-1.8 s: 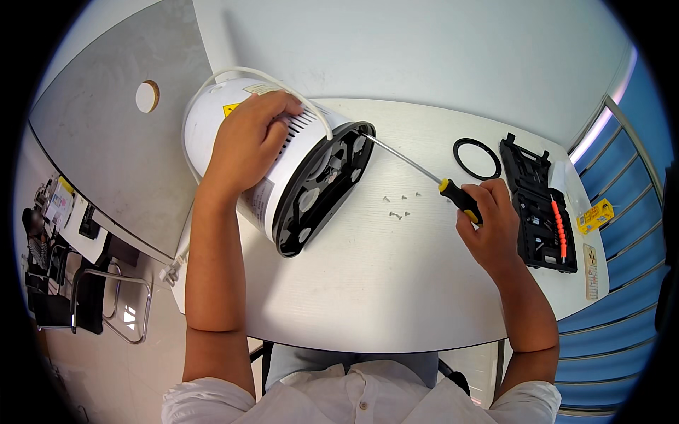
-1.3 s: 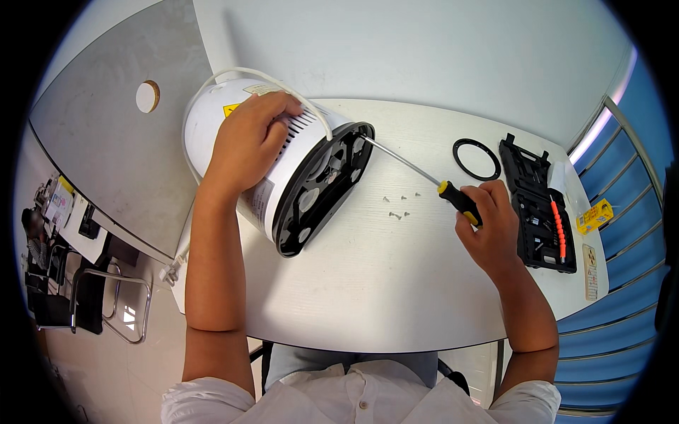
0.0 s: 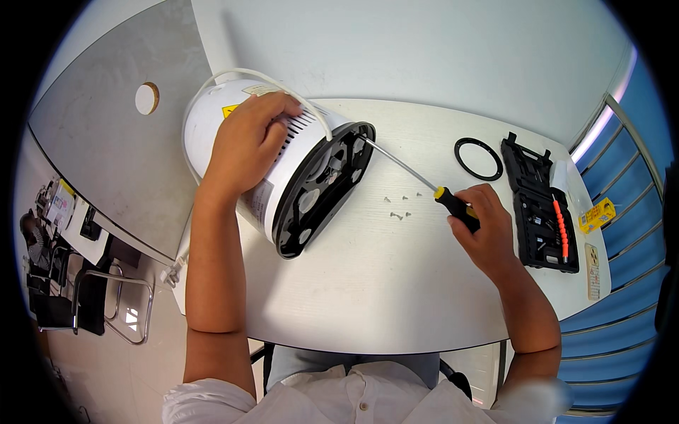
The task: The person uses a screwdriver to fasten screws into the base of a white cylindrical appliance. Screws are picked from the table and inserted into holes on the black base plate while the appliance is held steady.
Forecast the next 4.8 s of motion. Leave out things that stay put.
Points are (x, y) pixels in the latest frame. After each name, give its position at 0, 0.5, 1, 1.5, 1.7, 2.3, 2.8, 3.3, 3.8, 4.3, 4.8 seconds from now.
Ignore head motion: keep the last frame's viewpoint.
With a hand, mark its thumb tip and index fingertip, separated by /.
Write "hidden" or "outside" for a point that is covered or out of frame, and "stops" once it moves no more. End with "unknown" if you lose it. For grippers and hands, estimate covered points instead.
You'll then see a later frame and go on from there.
black and yellow screwdriver: (428, 183) (427, 185) (426, 184) (427, 184) (427, 185) (440, 184) (459, 205) (454, 204) (464, 182) (449, 180) (430, 192)
small silver screw: hidden hidden hidden hidden hidden (370, 140) (395, 190) (393, 190) (410, 201) stops
left hand: (276, 123)/(292, 112) (275, 123)/(291, 112) (274, 123)/(290, 112) (275, 123)/(290, 112) (275, 123)/(291, 112) (272, 116)/(281, 105) (384, 208)/(371, 200) (384, 197)/(375, 197) (378, 202)/(384, 200) (256, 84)/(260, 60) (286, 112)/(290, 92)
right hand: (451, 218)/(459, 198) (453, 219)/(459, 200) (451, 218)/(457, 199) (452, 219)/(458, 198) (453, 220)/(458, 201) (469, 217)/(470, 200) (489, 222)/(482, 214) (483, 220)/(478, 215) (488, 203)/(485, 197) (477, 207)/(469, 195) (458, 215)/(449, 206)

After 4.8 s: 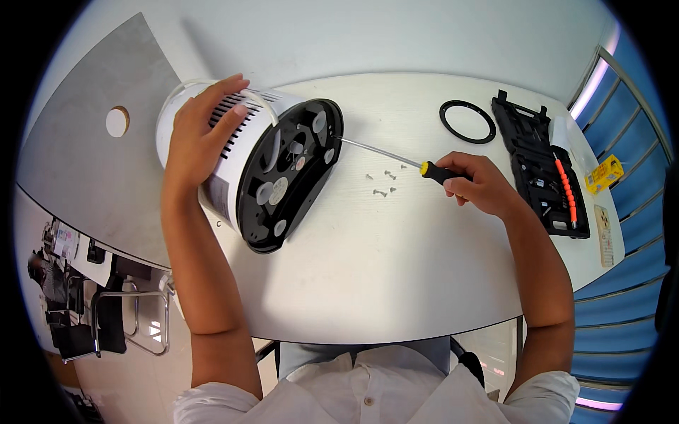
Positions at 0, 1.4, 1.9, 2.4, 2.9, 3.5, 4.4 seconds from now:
black and yellow screwdriver: (413, 163) (388, 167) (387, 166) (388, 166) (389, 165) (391, 161) (403, 156)
right hand: (446, 185)/(437, 176) (423, 199)/(417, 183) (423, 199)/(417, 183) (424, 198)/(419, 181) (421, 196)/(419, 176) (426, 192)/(424, 164) (448, 174)/(425, 169)

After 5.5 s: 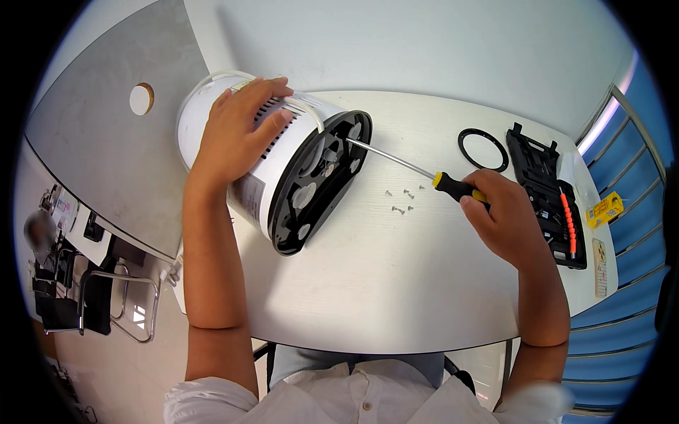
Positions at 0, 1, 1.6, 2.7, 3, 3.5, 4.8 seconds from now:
right hand: (456, 208)/(470, 187) (468, 201)/(477, 184) (461, 202)/(476, 184) (466, 201)/(475, 176) (464, 200)/(474, 175) (462, 208)/(474, 183) (469, 203)/(481, 185)

